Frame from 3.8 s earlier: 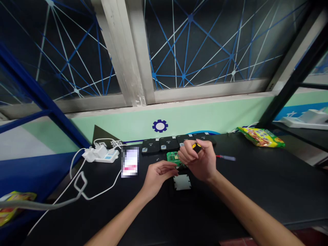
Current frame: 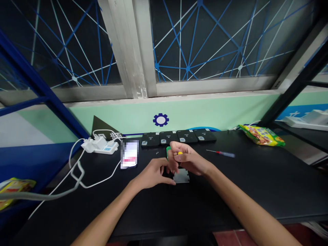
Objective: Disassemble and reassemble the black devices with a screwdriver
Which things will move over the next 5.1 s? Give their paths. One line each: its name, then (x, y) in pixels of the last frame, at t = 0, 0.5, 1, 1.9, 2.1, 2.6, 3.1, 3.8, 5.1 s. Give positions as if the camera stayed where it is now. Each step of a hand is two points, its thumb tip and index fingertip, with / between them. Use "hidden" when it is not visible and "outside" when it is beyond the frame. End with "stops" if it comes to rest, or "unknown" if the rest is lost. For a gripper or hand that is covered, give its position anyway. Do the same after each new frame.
yellow and black screwdriver: (179, 155) (175, 158) (180, 151) (185, 153) (180, 158) (181, 154) (178, 159) (182, 150) (219, 157)
right hand: (174, 159)/(179, 155) (175, 156)/(171, 161) (175, 152)/(172, 153) (176, 149)/(177, 154) (181, 148)/(177, 166) (174, 158)/(178, 154) (175, 152)/(174, 160) (173, 152)/(177, 158) (217, 157)/(213, 154)

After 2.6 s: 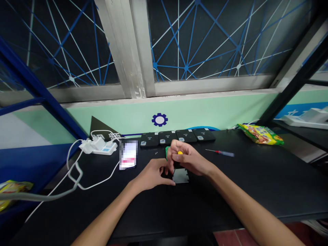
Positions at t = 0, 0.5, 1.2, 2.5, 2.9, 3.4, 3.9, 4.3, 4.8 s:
yellow and black screwdriver: (179, 154) (176, 159) (180, 150) (218, 156) (216, 157) (221, 163) stops
black device cover with metal plate and label: (181, 177) (180, 177) (180, 177) (179, 176) (179, 176) (179, 176) (177, 170) stops
left hand: (177, 185)/(173, 175) (176, 185)/(171, 175) (180, 184)/(171, 176) (181, 186)/(178, 173) (181, 186)/(178, 173) (181, 186)/(179, 170) (178, 176)/(176, 162) (166, 154)/(168, 152) (167, 154)/(171, 159)
right hand: (173, 159)/(177, 155) (174, 152)/(173, 160) (172, 152)/(176, 158) (216, 156)/(212, 154) (214, 157)/(210, 154) (192, 152)/(191, 155) (188, 164)/(187, 167) stops

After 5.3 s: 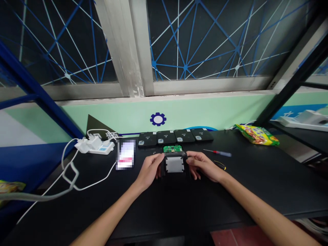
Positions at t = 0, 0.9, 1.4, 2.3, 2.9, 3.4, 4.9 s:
black device cover with metal plate and label: (175, 166) (175, 167) (177, 158) (187, 170) (194, 150) (195, 144) (179, 171)
black device body with green circuit board: (173, 149) (173, 149) (173, 149) (173, 149) (172, 154) (176, 160) (178, 177)
left hand: (165, 153)/(163, 168) (166, 156)/(164, 168) (172, 159)/(167, 168) (179, 170)/(177, 176) (170, 163)/(174, 162) (172, 171)/(174, 164) (177, 190)/(175, 151)
right hand: (185, 161)/(181, 161) (185, 162)/(184, 164) (187, 156)/(186, 157) (192, 151)/(178, 166) (206, 142)/(185, 146) (208, 139)/(187, 140) (187, 186)/(176, 167)

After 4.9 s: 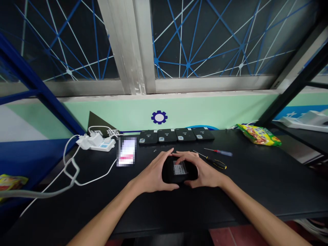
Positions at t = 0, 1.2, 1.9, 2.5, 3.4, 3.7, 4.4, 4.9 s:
black device cover with metal plate and label: (179, 169) (180, 166) (179, 164) (181, 160) (177, 155) (177, 155) (177, 158) (178, 165)
black device body with green circuit board: (178, 174) (180, 172) (181, 169) (181, 165) (176, 162) (176, 163) (176, 165) (176, 171)
left hand: (177, 188)/(176, 149) (172, 158)/(172, 158) (170, 155)/(169, 156) (176, 166)/(175, 158) (175, 162)/(173, 154) stops
right hand: (187, 184)/(177, 165) (183, 161)/(180, 152) (185, 156)/(186, 160) (188, 151)/(183, 153) (184, 161)/(178, 154) (184, 161)/(178, 155) (184, 164)/(178, 156) (183, 159)/(180, 153)

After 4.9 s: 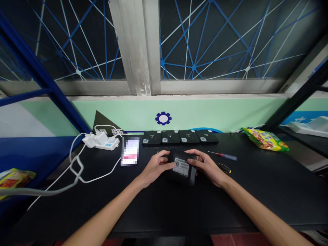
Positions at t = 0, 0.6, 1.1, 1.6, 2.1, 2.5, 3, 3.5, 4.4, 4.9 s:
black device body with green circuit board: (181, 172) (180, 172) (182, 170) (184, 176) (179, 175) stops
small screw: hidden hidden hidden hidden hidden hidden hidden hidden (160, 151) (172, 152)
left hand: (177, 164)/(175, 156) (177, 164)/(175, 157) (175, 158)/(174, 148) (177, 161)/(175, 150) (173, 158)/(171, 153) (159, 153)/(159, 149) (159, 151)/(159, 151) (159, 150)/(160, 152) (160, 150)/(162, 153) (172, 151)/(172, 156)
right hand: (187, 161)/(184, 154) (188, 164)/(185, 157) (187, 164)/(185, 151) (187, 161)/(182, 154) (185, 187)/(178, 156) (184, 188)/(177, 156) (183, 187)/(177, 158) (183, 187)/(176, 157) (183, 187)/(176, 158) (174, 157)/(170, 151)

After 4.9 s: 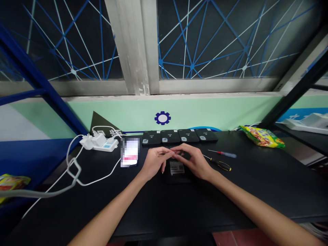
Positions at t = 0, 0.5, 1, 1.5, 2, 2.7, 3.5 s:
small screw: (173, 152) (176, 157) (185, 151) (181, 150) (182, 157) (184, 161) (183, 161)
left hand: (173, 152)/(173, 156) (176, 154)/(174, 161) (172, 153)/(172, 153) (171, 153)/(171, 152) (172, 155)/(168, 152) stops
right hand: (175, 157)/(171, 151) (177, 156)/(177, 157) (183, 147)/(185, 150) (184, 152)/(181, 151) (183, 158)/(183, 159) (183, 162)/(185, 163) (186, 162)/(183, 164)

